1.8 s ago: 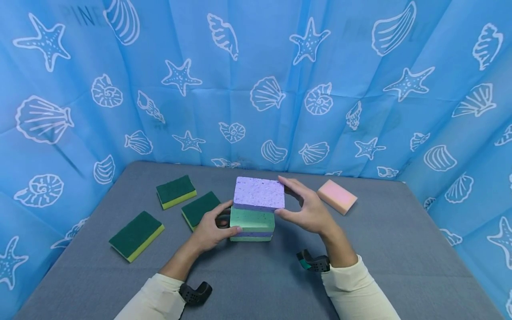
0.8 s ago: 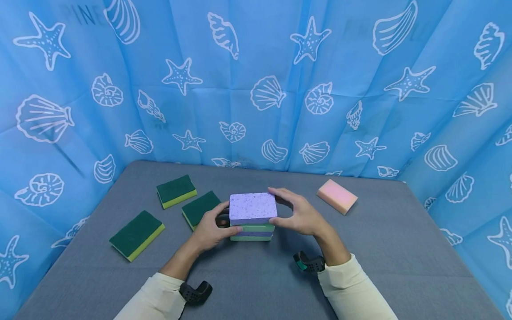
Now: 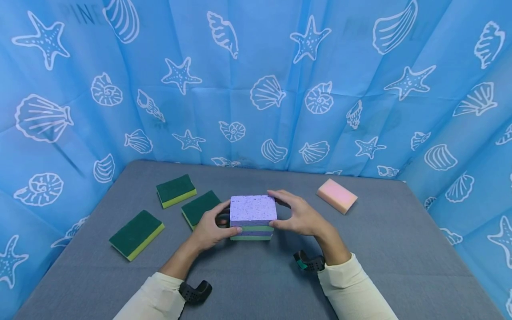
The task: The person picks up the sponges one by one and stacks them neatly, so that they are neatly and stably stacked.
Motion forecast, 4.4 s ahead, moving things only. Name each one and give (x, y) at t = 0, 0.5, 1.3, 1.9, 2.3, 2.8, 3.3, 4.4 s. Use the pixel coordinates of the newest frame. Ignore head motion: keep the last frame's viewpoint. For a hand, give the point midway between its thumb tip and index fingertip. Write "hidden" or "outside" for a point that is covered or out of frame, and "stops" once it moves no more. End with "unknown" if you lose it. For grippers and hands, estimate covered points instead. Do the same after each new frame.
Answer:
right hand: (272, 207) (273, 209) (273, 208) (284, 197) (324, 176) (369, 167) (376, 174) (355, 196)

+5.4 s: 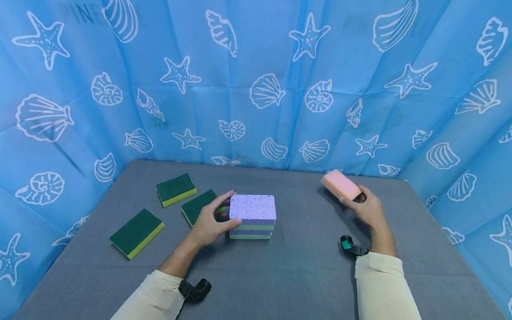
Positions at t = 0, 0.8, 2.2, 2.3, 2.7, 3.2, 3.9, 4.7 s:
pink sponge: (341, 187) (337, 172) (299, 171) (296, 171) (288, 174) (266, 186) (254, 197) (252, 201)
right hand: (356, 192) (354, 177) (318, 177) (316, 178) (307, 180) (286, 189) (273, 196) (271, 199)

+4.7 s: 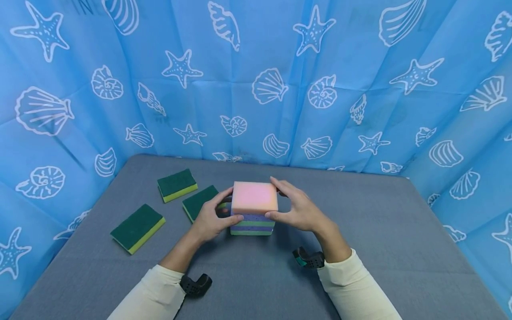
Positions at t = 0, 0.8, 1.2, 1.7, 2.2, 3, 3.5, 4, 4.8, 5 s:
left hand: (243, 201) (243, 201) (242, 202) (221, 201) (182, 194) (140, 209) (130, 214) (129, 217) (136, 228) (136, 228)

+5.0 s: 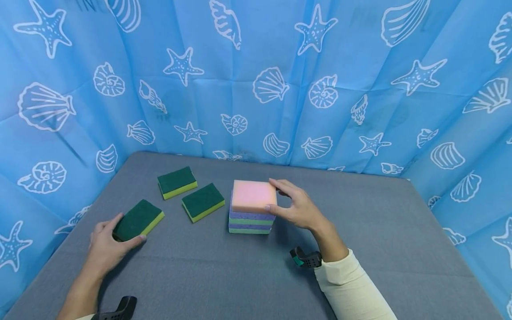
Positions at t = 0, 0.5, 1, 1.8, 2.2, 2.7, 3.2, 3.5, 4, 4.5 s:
green and yellow sponge: (139, 221) (137, 217) (141, 211) (151, 201) (165, 195) (187, 190) (208, 189) (219, 188) (236, 184) (249, 185)
left hand: (136, 225) (130, 221) (131, 215) (143, 205) (156, 198) (177, 192) (198, 189) (211, 188) (228, 183) (241, 182)

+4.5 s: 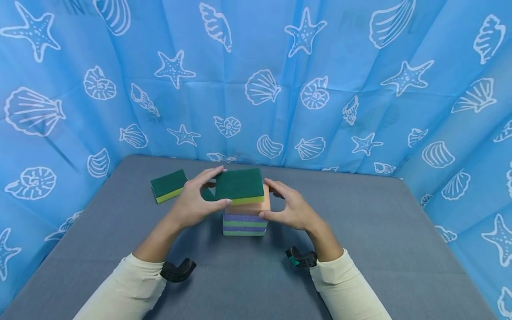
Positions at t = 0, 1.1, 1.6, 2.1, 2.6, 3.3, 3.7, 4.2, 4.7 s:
left hand: (233, 184) (243, 185) (244, 185) (244, 185) (244, 184) (244, 184) (240, 179) (206, 169) (183, 180)
right hand: (266, 196) (265, 198) (265, 199) (269, 195) (277, 177) (268, 185) stops

